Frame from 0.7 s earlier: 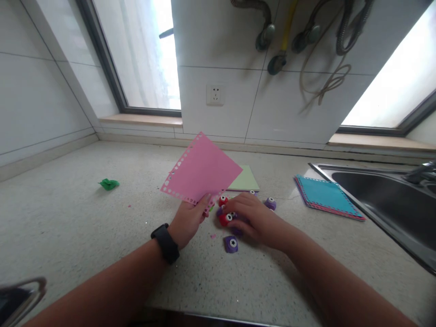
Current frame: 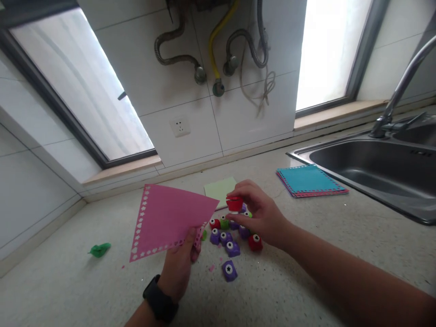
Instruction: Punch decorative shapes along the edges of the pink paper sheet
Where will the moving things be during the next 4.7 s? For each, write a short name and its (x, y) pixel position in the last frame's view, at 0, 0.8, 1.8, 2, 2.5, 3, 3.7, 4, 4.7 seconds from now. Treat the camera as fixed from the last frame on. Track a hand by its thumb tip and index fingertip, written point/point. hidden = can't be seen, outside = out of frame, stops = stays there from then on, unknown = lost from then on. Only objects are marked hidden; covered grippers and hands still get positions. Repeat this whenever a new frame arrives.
pink paper sheet: (169, 219) (169, 224) (169, 224) (169, 224) (170, 223) (182, 215) (186, 211) stops
red craft punch: (234, 204) (233, 211) (232, 210) (231, 210) (230, 210) (227, 210) (224, 209) (220, 213) (216, 222)
left hand: (194, 228)/(198, 247) (195, 228)/(199, 249) (194, 229)/(199, 252) (195, 228)/(198, 251) (196, 229)/(199, 251) (199, 231)/(199, 250) (202, 232)/(206, 230) stops
right hand: (228, 216)/(229, 198) (226, 227)/(229, 206) (225, 227)/(231, 207) (223, 229)/(231, 208) (224, 227)/(228, 208) (222, 214)/(226, 209) (223, 204)/(228, 213) (219, 207)/(225, 218) (211, 216)/(222, 228)

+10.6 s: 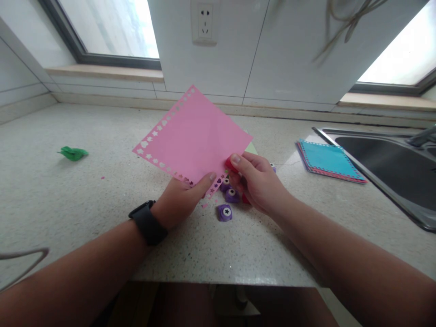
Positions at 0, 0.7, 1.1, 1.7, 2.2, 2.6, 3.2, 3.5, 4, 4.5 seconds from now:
pink paper sheet: (193, 140) (191, 139) (228, 151) (244, 170) (206, 141) (201, 145) (200, 142) stops
red craft punch: (231, 163) (233, 163) (261, 149) (262, 149) (263, 150) (253, 150) (247, 165) (246, 176) (239, 186) hidden
left hand: (216, 174)/(217, 170) (216, 177)/(218, 175) (212, 180)/(211, 183) (214, 184)/(217, 176) (208, 171)/(214, 167) (205, 168)/(211, 170) (204, 167)/(208, 167) (203, 166)/(205, 174) stops
right hand: (230, 154)/(235, 172) (232, 154)/(234, 170) (265, 140)/(263, 156) (261, 146)/(261, 156) (266, 140)/(258, 155) (253, 149)/(247, 154) (246, 175)/(245, 160) (248, 181)/(244, 172) (238, 180)/(242, 188) (232, 185)/(238, 188)

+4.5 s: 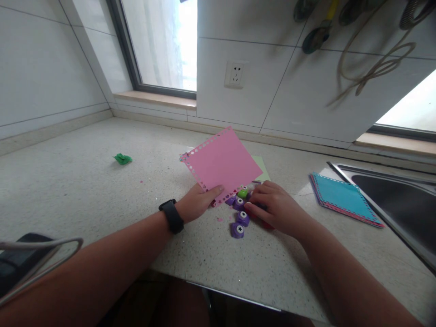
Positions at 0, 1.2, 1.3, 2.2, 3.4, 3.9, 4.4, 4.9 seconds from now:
pink paper sheet: (223, 164) (220, 166) (221, 165) (212, 160) stops
left hand: (224, 186)/(224, 191) (223, 186)/(221, 192) (223, 187)/(220, 193) (221, 180)/(219, 184) (219, 179)/(217, 185) (218, 178)/(214, 186) (220, 178)/(215, 184) (221, 179)/(216, 183)
right hand: (246, 206)/(250, 209) (271, 185)/(271, 192) (270, 186)/(272, 194) (260, 186)/(258, 179) (271, 179)/(269, 179) (275, 177)/(272, 176) (283, 175)/(283, 185) (273, 211)/(273, 202)

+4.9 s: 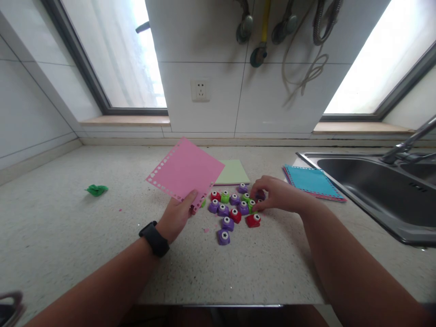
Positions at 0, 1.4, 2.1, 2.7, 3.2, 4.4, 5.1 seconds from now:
pink paper sheet: (186, 172) (177, 181) (177, 188) (182, 183) (190, 178) (198, 179) (197, 177)
green craft punch: (252, 205) (261, 173) (255, 179) (249, 182) (245, 184) (233, 191) (229, 195)
left hand: (199, 191)/(197, 195) (199, 196)/(195, 219) (196, 199)/(196, 219) (201, 201)/(199, 207) (203, 199)/(203, 202) (207, 200)/(211, 199) (209, 200)/(210, 202)
right hand: (254, 209)/(253, 200) (254, 185)/(257, 167) (248, 191)/(250, 176) (242, 190)/(240, 184) (242, 184)/(238, 188) (230, 189)/(233, 200) (226, 191)/(228, 199)

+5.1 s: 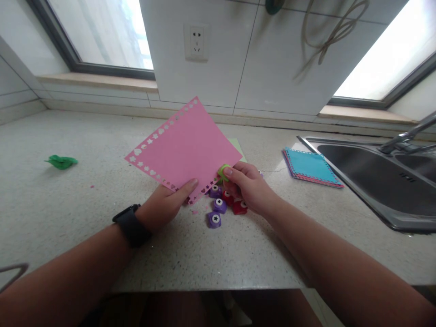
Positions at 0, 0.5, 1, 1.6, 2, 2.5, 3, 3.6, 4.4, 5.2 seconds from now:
pink paper sheet: (187, 150) (186, 149) (184, 148) (184, 149) (184, 150) (180, 153) (183, 152) (193, 152) (197, 155) (203, 160)
green craft punch: (224, 173) (223, 172) (222, 172) (222, 172) (222, 173) (224, 172) (241, 162) (245, 182) (243, 196) (242, 195)
left hand: (199, 179)/(202, 181) (200, 179)/(203, 179) (200, 179)/(202, 185) (199, 180)/(193, 195) (200, 181)/(190, 197) (202, 185)/(204, 183) (199, 181)/(188, 200) (198, 178)/(199, 182) (198, 178)/(202, 172) (200, 187)/(206, 172)
right hand: (221, 168)/(223, 179) (221, 166)/(222, 177) (220, 167)/(221, 178) (220, 167)/(221, 178) (220, 168)/(221, 179) (223, 168)/(223, 178) (242, 156)/(244, 171) (245, 186)/(245, 187) (242, 193)/(242, 195) (235, 169)/(236, 178)

